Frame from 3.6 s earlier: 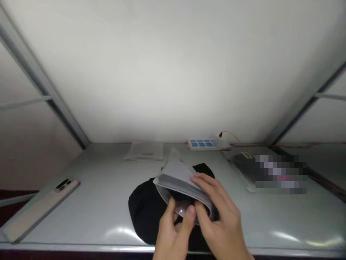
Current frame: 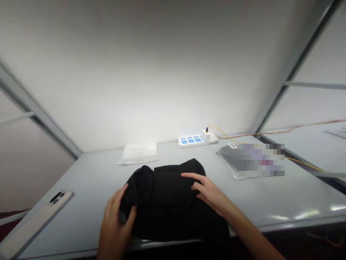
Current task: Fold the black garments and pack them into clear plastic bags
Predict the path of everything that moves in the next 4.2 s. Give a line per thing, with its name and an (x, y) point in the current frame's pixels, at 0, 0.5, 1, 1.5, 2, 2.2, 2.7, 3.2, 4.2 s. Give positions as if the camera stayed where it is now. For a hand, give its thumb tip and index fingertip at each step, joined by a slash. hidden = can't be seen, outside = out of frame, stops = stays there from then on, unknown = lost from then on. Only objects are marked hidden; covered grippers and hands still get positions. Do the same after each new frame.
black garment with white logo: (162, 188) (152, 191) (157, 200) (159, 168) (162, 183) (160, 179) (165, 206) (164, 202) (164, 202)
plain black garment: (235, 159) (235, 159) (235, 159) (235, 159) (235, 159) (235, 159) (235, 159) (235, 159) (169, 147)
clear plastic bag with white label: (244, 162) (244, 162) (244, 162) (244, 162) (244, 162) (244, 162) (244, 162) (244, 162) (167, 150)
right hand: (190, 187)/(182, 175) (193, 191)/(183, 169) (204, 193)/(197, 180) (195, 149)/(194, 154) (204, 201)/(191, 192) (212, 181)/(198, 176) (193, 201)/(184, 181) (205, 187)/(201, 167) (187, 147)/(179, 144)

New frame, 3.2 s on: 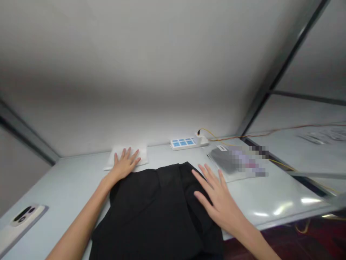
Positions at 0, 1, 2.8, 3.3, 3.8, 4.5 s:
plain black garment: (223, 160) (162, 149) (175, 197) (181, 218) (180, 203) (174, 202)
clear plastic bag with white label: (231, 163) (160, 153) (154, 170) (140, 142) (127, 154) (127, 155)
left hand: (139, 158)/(138, 150) (146, 160)/(144, 147) (158, 196)/(167, 196) (180, 231)/(179, 210) (170, 197)/(174, 191) (177, 208)/(165, 209)
right hand: (199, 190)/(195, 170) (181, 150)/(173, 147) (173, 156)/(171, 158) (163, 135)/(162, 135) (148, 152)/(147, 151) (181, 177)/(182, 183)

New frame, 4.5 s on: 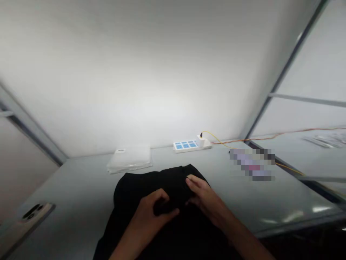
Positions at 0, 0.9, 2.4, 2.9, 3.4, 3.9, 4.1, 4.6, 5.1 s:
plain black garment: (176, 202) (165, 183) (167, 191) (164, 211) (161, 201) (163, 208) (165, 207) (163, 207) (163, 209)
left hand: (179, 209)/(167, 209) (135, 181)/(134, 183) (138, 200)/(145, 195) (136, 207)/(130, 187) (124, 177)/(124, 175) (149, 216)/(149, 190) (146, 216)/(147, 190) (159, 164)/(159, 171) (160, 168)/(162, 171)
right hand: (183, 178)/(184, 185) (192, 155)/(189, 155) (196, 181)/(189, 182) (190, 188)/(190, 172) (193, 162)/(192, 163) (177, 211)/(174, 186) (188, 207)/(184, 182) (158, 162)/(155, 161) (158, 167)/(156, 168)

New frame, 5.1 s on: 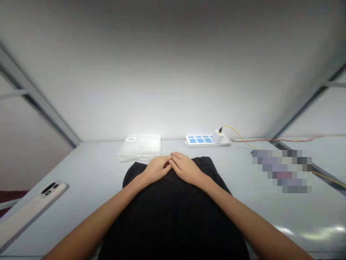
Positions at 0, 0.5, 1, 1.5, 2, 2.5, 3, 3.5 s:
plain black garment: (173, 204) (176, 206) (179, 203) (177, 196) (174, 193) (179, 189) (154, 204) (153, 197)
left hand: (171, 162)/(173, 165) (136, 245)/(150, 215) (109, 228)/(114, 224) (149, 203)/(145, 175) (173, 213)/(171, 185) (198, 222)/(188, 191) (131, 214)/(121, 192) (123, 197)/(122, 196)
right hand: (169, 160)/(167, 160) outside/(209, 223) (249, 219)/(240, 215) (202, 188)/(200, 166) (226, 201)/(204, 184) (229, 191)/(211, 179) (187, 200)/(161, 189) (194, 204)/(171, 184)

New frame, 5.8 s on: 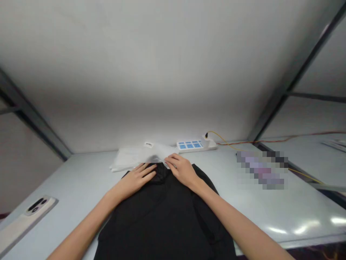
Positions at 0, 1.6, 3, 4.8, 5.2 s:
plain black garment: (158, 172) (161, 155) (161, 158) (230, 177) (225, 169)
clear plastic bag with white label: (157, 154) (163, 154) (162, 159) (243, 183) (242, 172)
left hand: (146, 177)/(156, 174) (172, 162)/(173, 156) (155, 159)/(152, 160) (159, 170)/(162, 170) (160, 173)/(166, 169)
right hand: (168, 163)/(162, 163) (171, 169)/(162, 156) (171, 166)/(168, 155) (251, 198)/(244, 184) (222, 175)/(216, 163)

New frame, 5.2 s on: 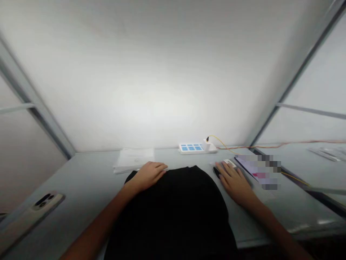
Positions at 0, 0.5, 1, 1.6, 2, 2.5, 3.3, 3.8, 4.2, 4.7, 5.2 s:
black garment with white logo: (170, 215) (170, 215) (169, 218) (170, 196) (168, 192) (167, 191) (166, 186) (165, 185) (161, 184) (160, 185) (157, 186)
left hand: (165, 172)/(170, 169) (127, 256)/(147, 227) (120, 253)/(134, 246) (122, 204)/(119, 206) (130, 202)/(127, 202) (147, 176)/(147, 162) (169, 202)/(180, 181) (187, 209)/(185, 184) (190, 209)/(184, 192) (172, 216)/(179, 199) (168, 211)/(167, 188)
right hand: (222, 175)/(216, 164) (211, 214)/(203, 183) (216, 237)/(203, 220) (213, 195)/(209, 196) (208, 182)/(206, 184) (190, 176)/(187, 160) (206, 194)/(190, 186) (199, 186)/(182, 181) (182, 181)/(187, 164) (189, 195)/(179, 171) (190, 200)/(169, 186)

